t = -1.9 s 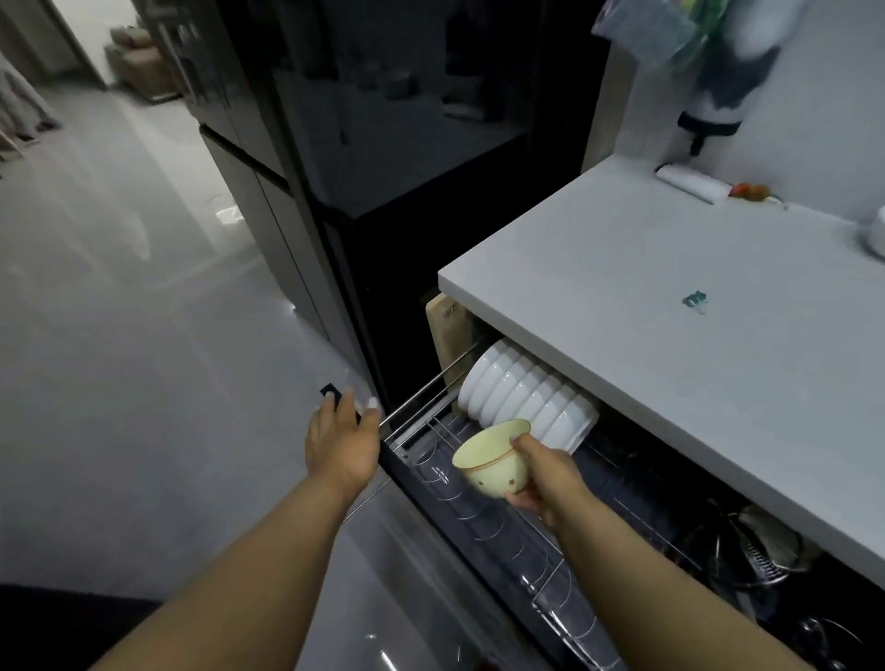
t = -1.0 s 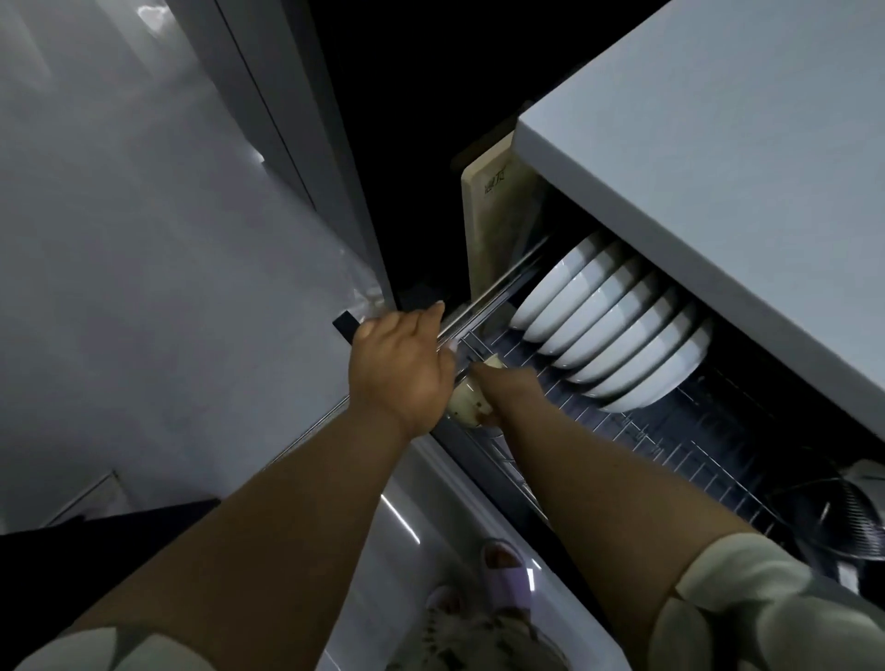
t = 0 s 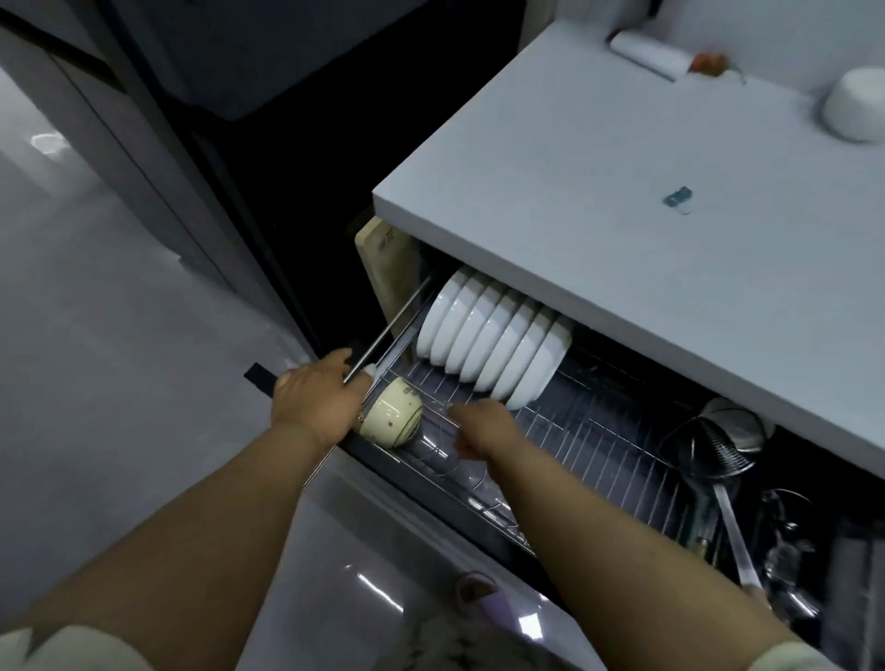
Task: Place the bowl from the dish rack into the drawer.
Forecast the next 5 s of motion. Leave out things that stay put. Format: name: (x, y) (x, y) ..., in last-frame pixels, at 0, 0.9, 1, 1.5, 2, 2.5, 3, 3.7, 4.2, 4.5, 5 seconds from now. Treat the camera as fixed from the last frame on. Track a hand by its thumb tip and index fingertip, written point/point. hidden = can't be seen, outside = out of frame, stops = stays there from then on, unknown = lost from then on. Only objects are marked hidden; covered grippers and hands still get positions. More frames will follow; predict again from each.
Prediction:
left hand: (369, 362)/(349, 347) (834, 505)/(822, 477) outside outside unknown
right hand: (449, 414)/(456, 422) outside outside outside unknown

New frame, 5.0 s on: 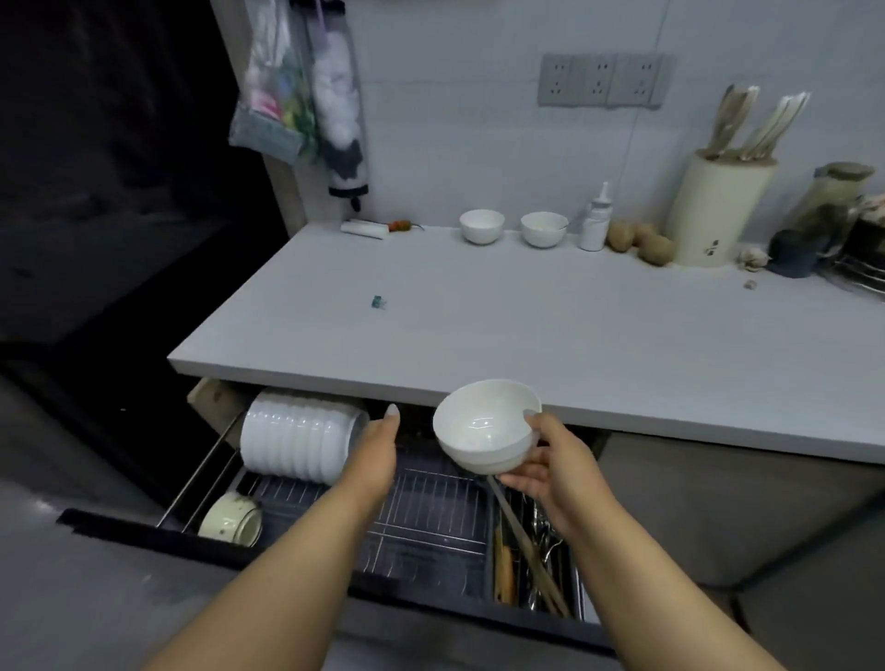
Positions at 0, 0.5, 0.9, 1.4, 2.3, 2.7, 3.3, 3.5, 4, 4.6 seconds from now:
white bowl with cartoon print: (487, 426) (337, 471) (292, 494) (265, 523) (250, 521) stops
left hand: (392, 404)/(393, 417) (216, 470)/(196, 469) (175, 477)/(146, 471) (196, 461)/(175, 450) (192, 464)/(177, 470) (213, 472)/(202, 474) (347, 452)/(342, 442) (413, 439)/(406, 425) (671, 435)/(656, 428) outside
right hand: (522, 416)/(514, 419) (363, 451)/(358, 465) (300, 473)/(309, 486) (257, 506)/(284, 507) (242, 512)/(274, 516) (307, 509)/(312, 514) (416, 502)/(419, 509) (468, 492)/(471, 500) (704, 495)/(724, 508) outside

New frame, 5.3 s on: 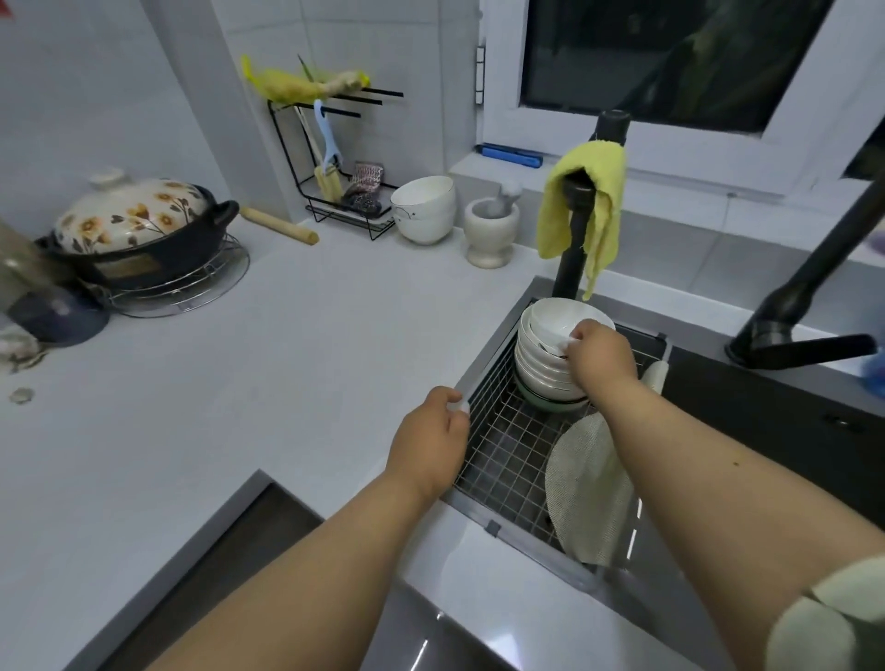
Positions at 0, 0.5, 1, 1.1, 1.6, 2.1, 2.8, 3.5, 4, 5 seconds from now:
white bowl with cartoon print: (567, 327) (473, 343) (123, 567) (38, 650) outside hidden hidden hidden hidden hidden
left hand: (459, 402)/(462, 391) (386, 380)/(400, 386) (123, 536)/(169, 518) (18, 613)/(89, 593) outside unknown
right hand: (570, 342)/(571, 343) (492, 367)/(489, 375) (174, 575)/(189, 522) (115, 596)/(167, 538) outside unknown

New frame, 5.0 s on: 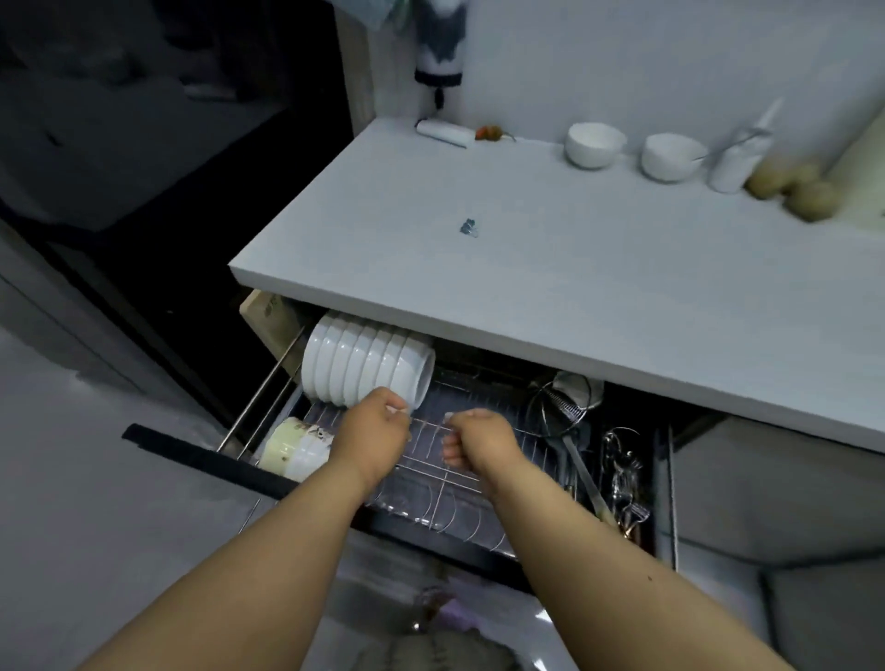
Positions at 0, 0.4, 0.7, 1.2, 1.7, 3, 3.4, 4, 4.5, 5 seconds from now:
left hand: (399, 415)/(408, 413) (563, 421)/(575, 424) (730, 437)/(750, 445) outside outside outside outside outside outside (778, 386)/(768, 413)
right hand: (445, 419)/(449, 422) (605, 427)/(604, 430) (790, 449)/(801, 460) outside outside outside outside outside outside outside

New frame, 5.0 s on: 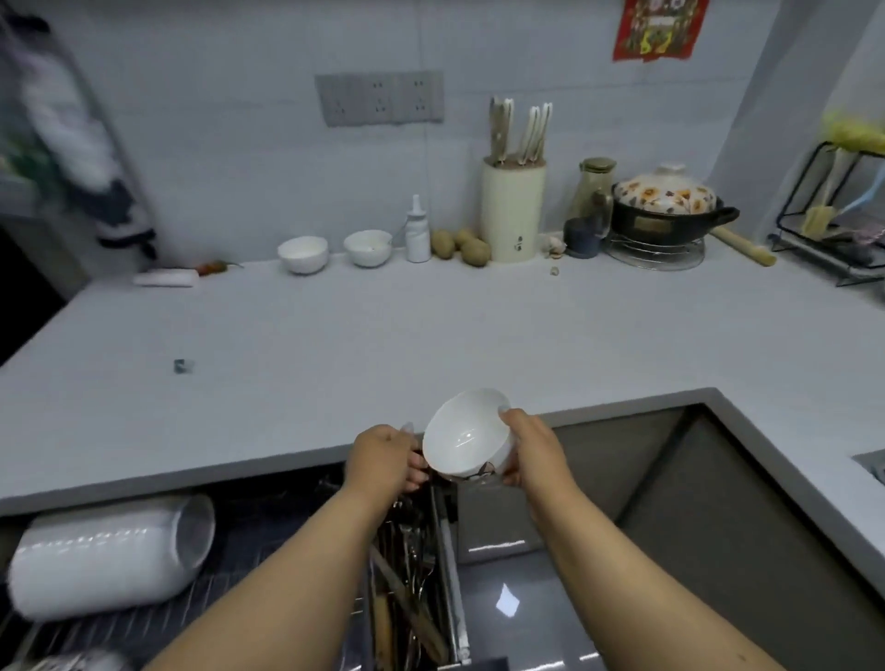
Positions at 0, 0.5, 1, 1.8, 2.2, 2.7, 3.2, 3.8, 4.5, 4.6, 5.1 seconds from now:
white bowl with cartoon print: (469, 436) (173, 553) (110, 651) outside outside outside outside hidden hidden hidden hidden
left hand: (411, 424)/(417, 448) (25, 598)/(29, 632) outside outside outside outside/(3, 655) (308, 527)/(306, 505) (664, 489)/(648, 464) outside outside outside
right hand: (502, 414)/(497, 422) (215, 516)/(214, 537) (106, 628)/(170, 626) outside/(162, 631) outside/(156, 652) (165, 632)/(173, 640) (366, 525)/(372, 541) (766, 505)/(764, 523) outside outside outside

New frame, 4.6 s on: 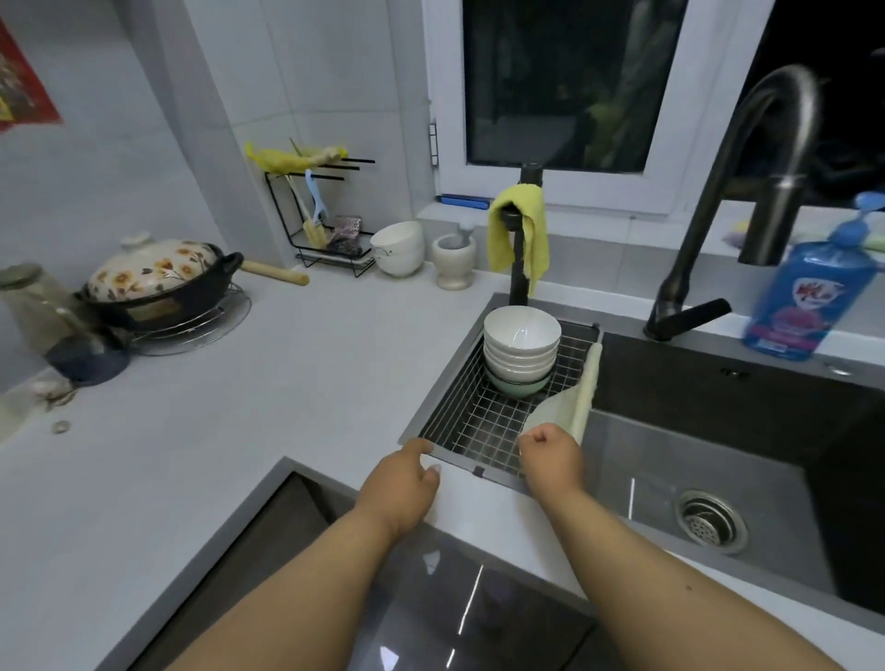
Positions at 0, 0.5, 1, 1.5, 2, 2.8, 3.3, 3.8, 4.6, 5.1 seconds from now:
larger white bowl: (521, 332) (521, 332) (521, 331) (519, 333) (493, 328) (288, 513) outside hidden hidden hidden
left hand: (436, 459)/(432, 443) (443, 412)/(444, 403) (432, 406)/(440, 397) (422, 408)/(431, 399) (414, 361)/(420, 374) (230, 531)/(265, 523) outside unknown
right hand: (526, 439)/(520, 448) (532, 377)/(538, 368) (519, 360)/(519, 355) (522, 342)/(524, 344) (489, 363)/(493, 364) (327, 478)/(316, 489) outside unknown

